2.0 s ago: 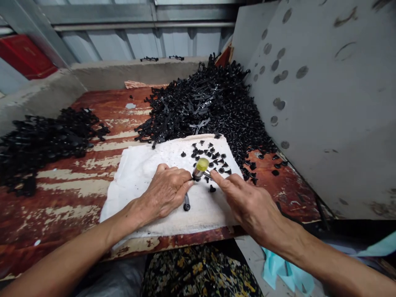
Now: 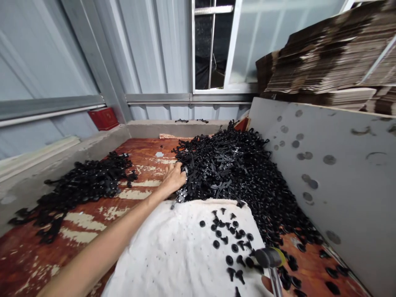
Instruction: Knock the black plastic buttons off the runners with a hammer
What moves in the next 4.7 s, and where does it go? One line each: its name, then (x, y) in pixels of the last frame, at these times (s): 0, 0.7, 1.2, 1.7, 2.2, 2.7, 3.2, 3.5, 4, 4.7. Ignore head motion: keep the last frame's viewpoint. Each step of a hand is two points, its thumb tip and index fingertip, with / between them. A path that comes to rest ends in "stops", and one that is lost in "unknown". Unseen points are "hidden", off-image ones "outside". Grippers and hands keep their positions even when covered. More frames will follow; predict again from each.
hammer with yellow-tipped head: hidden hidden outside outside outside outside outside outside (235, 242) (236, 245)
black plastic runner: hidden (191, 177) outside outside (206, 269) (206, 261) (206, 262) (204, 260) stops
left hand: (186, 174)/(185, 171) (191, 175)/(190, 175) (252, 292)/outside outside (215, 250)/(206, 265) (218, 244)/(208, 255) (216, 243)/(208, 255) (212, 244)/(204, 255) (213, 244)/(203, 255) (213, 249)/(206, 257)

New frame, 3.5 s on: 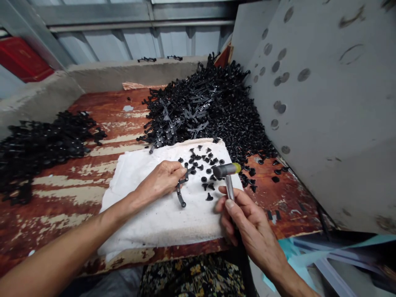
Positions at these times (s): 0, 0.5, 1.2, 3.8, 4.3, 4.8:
hammer with yellow-tipped head: (231, 196) (206, 166) (205, 165) (233, 165) (219, 170) (231, 191)
black plastic runner: (181, 183) (181, 182) (179, 183) hidden hidden (168, 163)
right hand: (225, 198)/(216, 194) (224, 184)/(205, 163) (225, 182)/(203, 160) (220, 190)/(233, 191) (209, 185)/(221, 190) (220, 194)/(219, 194)

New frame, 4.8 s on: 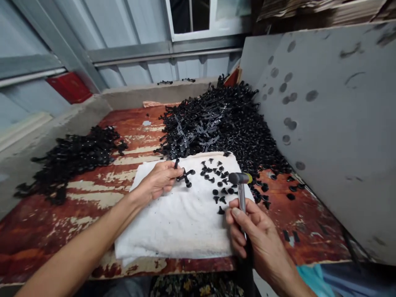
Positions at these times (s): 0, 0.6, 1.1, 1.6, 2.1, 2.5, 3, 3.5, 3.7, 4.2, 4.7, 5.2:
hammer with yellow-tipped head: (243, 205) (243, 204) (242, 204) (221, 191) (200, 162) (205, 157) (198, 166) (203, 166) (237, 172) (248, 200) stops
black plastic runner: (183, 174) (185, 171) (185, 172) (185, 171) (185, 171) (185, 171) (184, 172) (185, 172) (186, 184) (203, 201) stops
left hand: (189, 172)/(177, 171) (185, 168)/(178, 167) (185, 168)/(180, 167) (185, 168)/(180, 165) (186, 168)/(179, 166) (186, 169)/(180, 167) (185, 170)/(180, 168) (186, 169)/(181, 170) (191, 178)/(189, 183) (209, 194)/(204, 203) stops
right hand: (232, 207)/(230, 207) (233, 207)/(231, 207) (232, 208)/(230, 208) (225, 197)/(214, 182) (216, 176)/(201, 160) (219, 176)/(202, 157) (217, 178)/(199, 163) (220, 178)/(202, 163) (238, 177)/(230, 163) (247, 198)/(242, 186) stops

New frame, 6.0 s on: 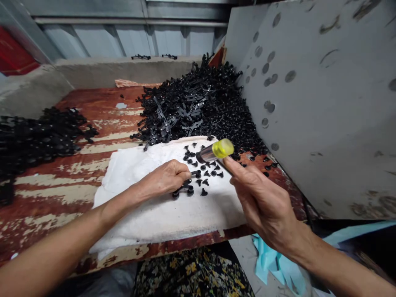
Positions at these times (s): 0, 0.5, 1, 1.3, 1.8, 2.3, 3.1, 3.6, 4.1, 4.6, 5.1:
hammer with yellow-tipped head: (223, 160) (211, 169) (222, 172) (231, 176) (225, 190) (223, 196) (226, 200) (236, 210) (237, 211) (237, 211) (234, 209)
black plastic runner: (185, 184) (185, 184) (192, 184) (197, 184) (191, 197) (182, 198) (191, 211) (194, 216) stops
left hand: (190, 176)/(181, 183) (189, 176)/(180, 183) (197, 179)/(185, 191) (188, 175)/(182, 179) (198, 187)/(192, 200) (191, 194)/(180, 200) (199, 205)/(178, 217) (202, 209)/(180, 224) (204, 211)/(183, 227) (205, 212)/(184, 227) (203, 213)/(181, 225)
right hand: (237, 185)/(219, 162) (232, 187)/(212, 166) (213, 179)/(209, 172) (215, 178)/(219, 181) (212, 193)/(216, 199) (235, 214)/(220, 193) (235, 215)/(223, 196) (242, 219)/(231, 203) (242, 221)/(230, 206) (241, 220)/(229, 206) (241, 219)/(228, 201)

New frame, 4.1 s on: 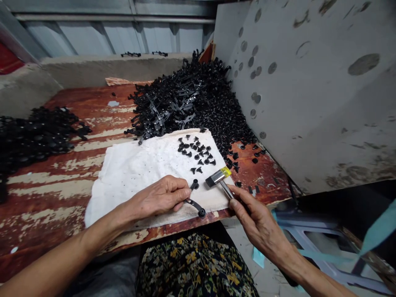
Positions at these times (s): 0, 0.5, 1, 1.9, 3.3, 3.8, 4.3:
hammer with yellow-tipped head: (228, 192) (228, 192) (225, 190) (216, 176) hidden (242, 165) (244, 176)
black plastic runner: (190, 198) (190, 198) (190, 198) (189, 199) outside hidden hidden
left hand: (197, 192)/(178, 208) (198, 192)/(179, 208) (197, 194)/(177, 207) (196, 194)/(175, 207) outside unknown
right hand: (232, 199)/(222, 188) (232, 199)/(221, 188) (231, 198)/(220, 184) (234, 198)/(214, 172) unknown

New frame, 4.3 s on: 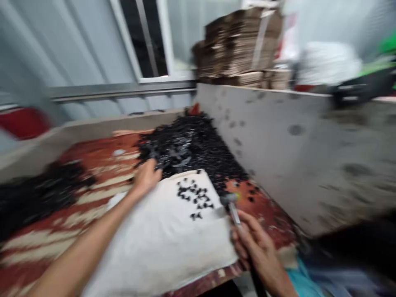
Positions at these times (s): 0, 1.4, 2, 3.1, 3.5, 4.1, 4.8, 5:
hammer with yellow-tipped head: (237, 219) (238, 226) (258, 234) (266, 239) (269, 233) (271, 236) (266, 233) (267, 233)
black plastic runner: hidden (173, 234) (165, 207) stops
black plastic runner: hidden (149, 211) (238, 223) (249, 233) (250, 229) (251, 224) (243, 215) (244, 216)
left hand: (161, 170)/(162, 167) (167, 214)/(155, 218) (254, 230)/(235, 225) (271, 229)/(247, 226) (266, 232)/(244, 223) (274, 230)/(239, 216) (263, 232)/(231, 215) (263, 231)/(238, 229)
right hand: (235, 224)/(229, 214) (234, 225)/(231, 223) (253, 256)/(247, 245) (260, 244)/(249, 234) (254, 234)/(250, 226) (265, 246)/(251, 230) (262, 237)/(249, 230) (262, 238)/(248, 230)

